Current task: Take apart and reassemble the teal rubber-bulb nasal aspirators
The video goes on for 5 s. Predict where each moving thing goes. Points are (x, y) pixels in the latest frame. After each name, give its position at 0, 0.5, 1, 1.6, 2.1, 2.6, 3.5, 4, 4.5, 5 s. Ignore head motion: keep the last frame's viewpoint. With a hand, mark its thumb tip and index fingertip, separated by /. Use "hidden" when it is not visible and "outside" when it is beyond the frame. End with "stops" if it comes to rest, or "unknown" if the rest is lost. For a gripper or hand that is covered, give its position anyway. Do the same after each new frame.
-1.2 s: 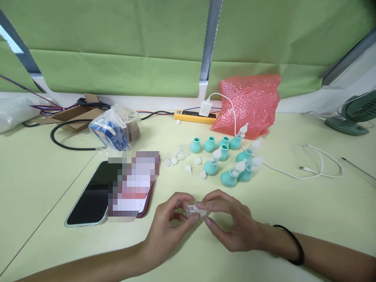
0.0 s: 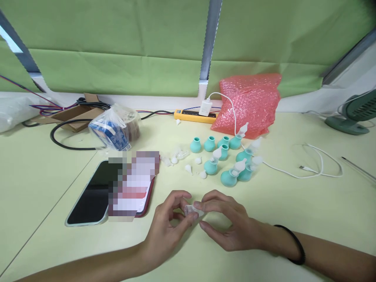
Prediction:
teal rubber bulb: (196, 146) (196, 146) (196, 146) (196, 146) (196, 146) (196, 146) (209, 142) (208, 198) (214, 213) (212, 217)
clear plastic connector: (194, 211) (193, 209) (196, 209) (196, 211) (194, 215) (191, 208) (180, 198) (187, 205) (193, 210) (195, 215)
left hand: (196, 212)/(192, 201) (195, 211)/(191, 200) (193, 217)/(198, 209) (197, 219)/(200, 212) (198, 219)/(196, 218) (195, 214)/(190, 204) (181, 202)/(185, 193) (187, 211)/(191, 201) (195, 215)/(201, 207) (202, 220)/(198, 214)
right hand: (207, 223)/(201, 211) (206, 223)/(198, 207) (206, 222)/(204, 205) (205, 217)/(199, 210) (206, 213)/(196, 198) (218, 181)/(205, 171) (213, 139)/(208, 135) (205, 206)/(199, 194) (208, 212)/(201, 209) (216, 210)/(205, 209)

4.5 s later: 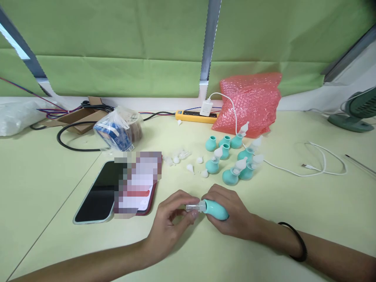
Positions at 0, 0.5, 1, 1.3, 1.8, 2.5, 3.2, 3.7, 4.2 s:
teal rubber bulb: (216, 210) (214, 213) (216, 217) (219, 219) (222, 212) (229, 216) (232, 230) (254, 243) (276, 244)
clear plastic connector: (195, 207) (197, 212) (200, 216) (204, 213) (210, 205) (218, 209) (212, 223) (223, 233) (244, 233)
white nozzle tip: (200, 160) (200, 160) (200, 160) (200, 160) (204, 158) (213, 198) (202, 219) (217, 238) hidden
left hand: (197, 211)/(203, 203) (204, 216)/(200, 210) (197, 222)/(206, 224) (194, 188)/(204, 169) (203, 163)/(206, 157) (219, 216)/(217, 197) (204, 234)/(207, 233) (212, 251)/(204, 254) unknown
right hand: (210, 209)/(203, 206) (218, 207)/(207, 207) (211, 221)/(205, 220) (204, 229)/(207, 227) (209, 218)/(206, 216) (216, 221)/(220, 221) (214, 238)/(220, 243) (235, 260)/(230, 267) (251, 256)/(239, 252)

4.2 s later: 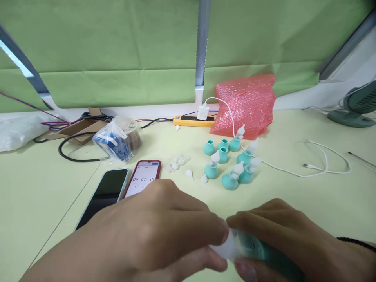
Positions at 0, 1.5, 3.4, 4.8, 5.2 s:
teal rubber bulb: (267, 255) (214, 161) (189, 157) stops
clear plastic connector: (236, 244) (224, 135) (190, 149) stops
clear plastic connector: hidden hidden hidden (173, 169) (186, 188)
white nozzle tip: hidden (232, 118) (187, 144) (187, 144) hidden
small white valve cap: hidden hidden (162, 184) hidden (193, 186)
right hand: (238, 270)/(226, 266) (219, 140)/(219, 137) (168, 185)/(171, 187) (170, 214)/(174, 218) (201, 191)/(196, 199)

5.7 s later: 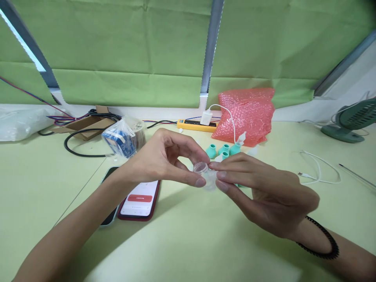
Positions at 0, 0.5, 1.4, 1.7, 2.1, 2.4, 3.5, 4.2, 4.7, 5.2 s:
teal rubber bulb: (211, 151) (211, 151) (211, 151) (211, 151) (211, 151) (211, 151) (218, 145) (196, 174) (209, 204) (198, 196)
clear plastic connector: (205, 175) (209, 179) (217, 176) (217, 175) (218, 166) (226, 151) (249, 125) (219, 181) (292, 188) (250, 208)
small white valve cap: (213, 174) (217, 179) (223, 178) hidden hidden hidden hidden hidden (298, 188) (253, 220)
left hand: (203, 185)/(210, 167) (207, 190)/(216, 171) (217, 186)/(228, 170) (217, 184)/(225, 169) (218, 172)/(220, 160) (212, 161)/(215, 145) (221, 140)/(221, 135) (197, 155)/(198, 149) (239, 208)/(234, 193) (227, 176)/(229, 191)
right hand: (220, 180)/(213, 181) (218, 189)/(224, 186) (221, 180)/(212, 185) (226, 175)/(215, 187) (222, 163)/(217, 175) (227, 148)/(223, 157) (247, 130)/(248, 122) (218, 192)/(213, 181) unknown

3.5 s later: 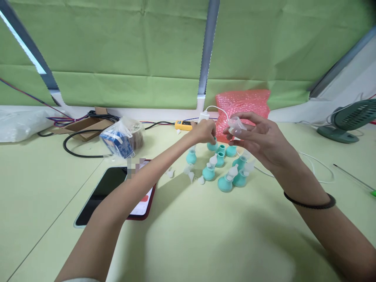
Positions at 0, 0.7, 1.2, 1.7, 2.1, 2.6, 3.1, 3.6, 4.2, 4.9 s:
teal rubber bulb: (212, 146) (185, 173) (186, 198) (178, 191) (184, 188) (180, 180) (179, 180) (156, 154) (161, 168) (162, 181)
clear plastic connector: (236, 127) (203, 178) (255, 182) (226, 202) (224, 199) (216, 187) (209, 181) (184, 154) (193, 175) (196, 185)
white nozzle tip: (201, 181) hidden hidden hidden hidden hidden hidden (199, 176) (220, 181) (217, 190)
small white valve cap: hidden hidden (259, 182) (229, 212) (229, 211) (218, 189) (209, 177) (184, 150) (192, 170) (196, 182)
left hand: (215, 140)/(216, 136) (187, 154)/(189, 149) (213, 201)/(213, 189) (207, 173)/(210, 187) (217, 224)/(206, 199) (208, 198)/(206, 186) (201, 186)/(200, 180) (178, 163)/(179, 155) (187, 187)/(186, 178) (190, 198)/(191, 187)
right hand: (233, 132)/(235, 123) (201, 189)/(198, 178) (256, 197)/(240, 176) (229, 212)/(223, 194) (231, 205)/(215, 203) (216, 198)/(211, 185) (203, 193)/(200, 184) (202, 176)/(197, 180) (224, 189)/(223, 183) (230, 194)/(230, 202)

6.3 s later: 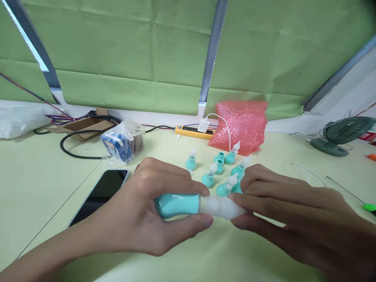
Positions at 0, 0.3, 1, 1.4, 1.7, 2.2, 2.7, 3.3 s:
teal rubber bulb: (177, 205) (177, 204) (177, 202) (177, 204) (176, 206) (177, 211) (178, 213) (186, 216)
clear plastic connector: (212, 205) (211, 206) (210, 205) (213, 207) (212, 207) (213, 210) (213, 208) (222, 215)
white nozzle tip: (231, 208) (231, 210) (233, 210) (238, 213) (236, 212) (235, 214) (234, 210) (241, 203)
small white valve cap: (213, 203) (213, 205) (211, 202) (214, 204) (213, 206) (215, 209) (216, 209) (225, 220)
left hand: (210, 217)/(211, 201) (208, 218)/(212, 203) (211, 219)/(214, 202) (211, 222)/(217, 203) (211, 221)/(216, 202) (212, 220)/(217, 204) (210, 217)/(213, 204) (203, 211)/(212, 205)
right hand: (238, 219)/(237, 218) (239, 222)/(231, 214) (236, 222)/(228, 211) (239, 231)/(227, 209) (237, 231)/(222, 202) (239, 236)/(221, 206) (233, 227)/(217, 205) (232, 219)/(226, 193)

